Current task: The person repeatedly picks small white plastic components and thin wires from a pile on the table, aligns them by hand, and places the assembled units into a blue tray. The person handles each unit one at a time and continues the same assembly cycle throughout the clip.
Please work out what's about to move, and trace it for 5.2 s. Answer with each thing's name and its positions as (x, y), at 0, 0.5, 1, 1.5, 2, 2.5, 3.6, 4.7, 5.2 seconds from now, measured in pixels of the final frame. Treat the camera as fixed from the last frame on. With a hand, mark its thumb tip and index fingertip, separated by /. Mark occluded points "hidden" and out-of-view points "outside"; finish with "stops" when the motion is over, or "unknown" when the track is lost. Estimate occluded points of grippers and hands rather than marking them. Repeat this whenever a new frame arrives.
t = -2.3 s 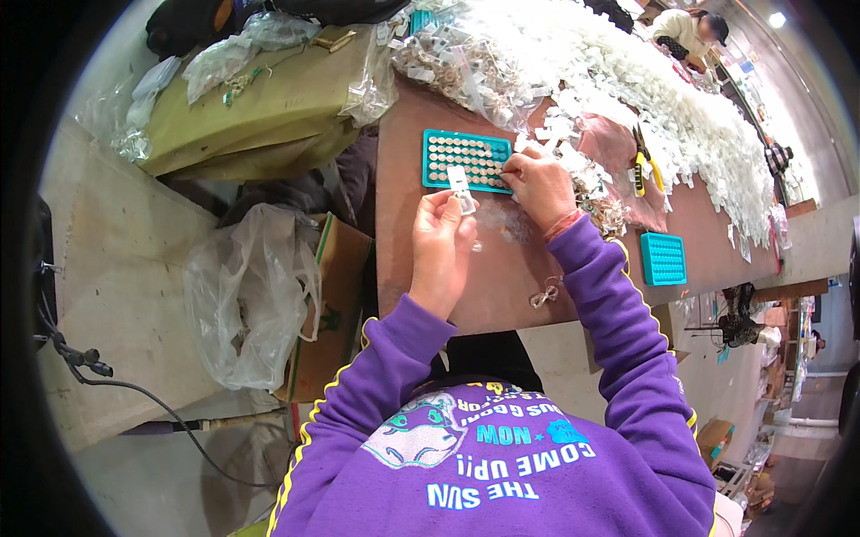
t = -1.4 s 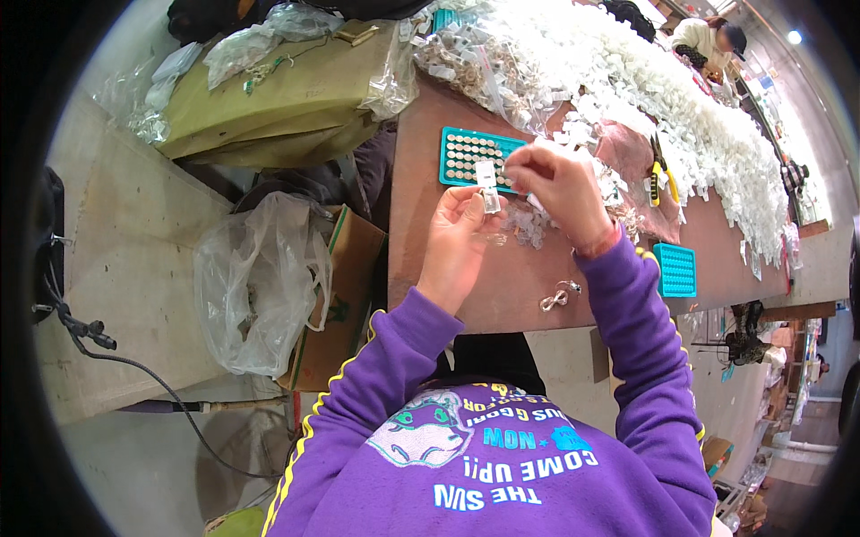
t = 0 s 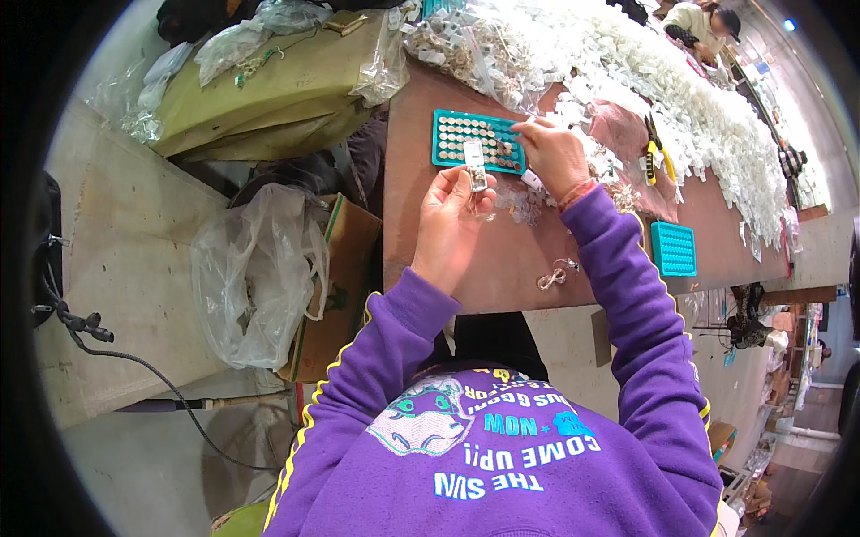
white plastic battery case with LED wire: (476, 166) (487, 170) (495, 182) (507, 186) (519, 222) (536, 245) (470, 226) (481, 228) (490, 237)
left hand: (459, 172)/(468, 170) (472, 175)/(477, 174) (481, 183)/(485, 182) (489, 188)/(496, 182) (500, 207)/(521, 199) (521, 241)/(532, 233) (453, 226)/(458, 213) (464, 227)/(474, 212) (478, 229)/(487, 216)
right hand: (519, 139)/(515, 129) (512, 164)/(513, 159) (504, 193)/(505, 182) (524, 185)/(521, 161) (519, 240)/(524, 208) (536, 253)/(538, 230) (511, 189)/(503, 178) (516, 206)/(510, 201) (512, 241)/(489, 217)

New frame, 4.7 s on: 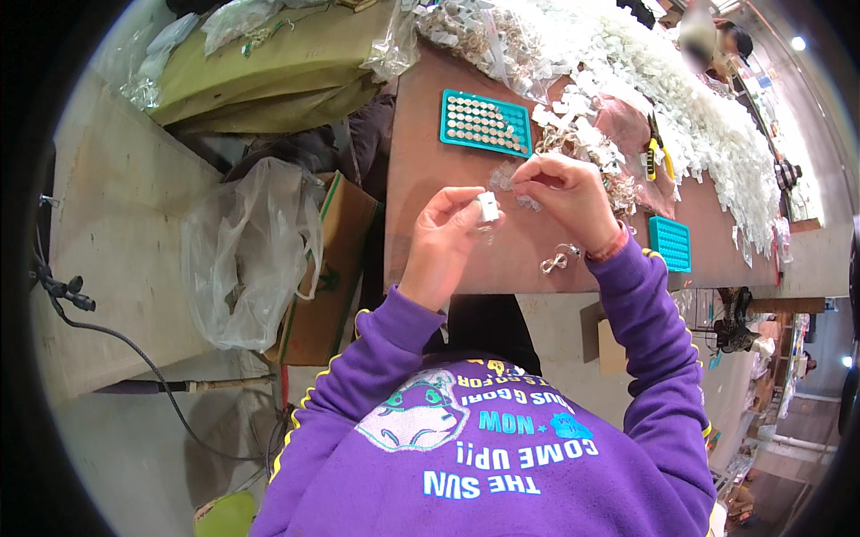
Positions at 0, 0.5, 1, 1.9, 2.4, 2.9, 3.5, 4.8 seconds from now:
white hinged plastic battery case: hidden hidden hidden hidden hidden hidden (544, 97) (489, 216)
left hand: (470, 205)/(480, 191) (485, 208)/(494, 195) (482, 204)/(495, 195) (476, 209)/(485, 201) (565, 93)/(581, 80) (557, 93)/(553, 93) (548, 105)/(543, 99) (526, 221)/(529, 195)
right hand: (523, 188)/(518, 182) (519, 221)/(498, 195) (517, 214)/(521, 205) (502, 230)/(507, 211) (574, 276)/(576, 270) (599, 279)/(599, 274) (606, 95)/(600, 82) (547, 230)/(562, 212)

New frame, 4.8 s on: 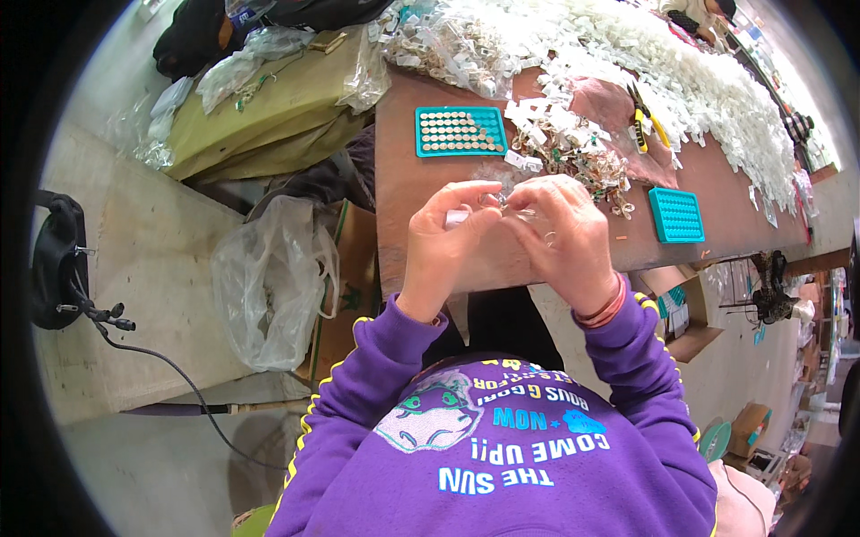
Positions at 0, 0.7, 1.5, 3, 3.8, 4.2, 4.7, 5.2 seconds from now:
white hinged plastic battery case: (458, 216) (456, 235) (495, 218) (497, 224) (459, 187) (449, 167) (454, 167) (456, 165)
coiled thin wire with small circuit board: (512, 208) (506, 233) (526, 242) (509, 276) (487, 233) (462, 219) (470, 215) (472, 212)
left hand: (494, 214)/(494, 189) (462, 204)/(468, 187) (498, 223)/(494, 199) (493, 235)/(485, 230) (446, 196)/(453, 194) (437, 172)/(444, 174) stops
right hand: (513, 219)/(520, 198) (507, 229)/(509, 213) (531, 219)/(520, 214) (509, 256)/(507, 254) (503, 217)/(500, 207) (489, 124)/(490, 121) (486, 126)/(488, 121) (481, 114)/(477, 107)

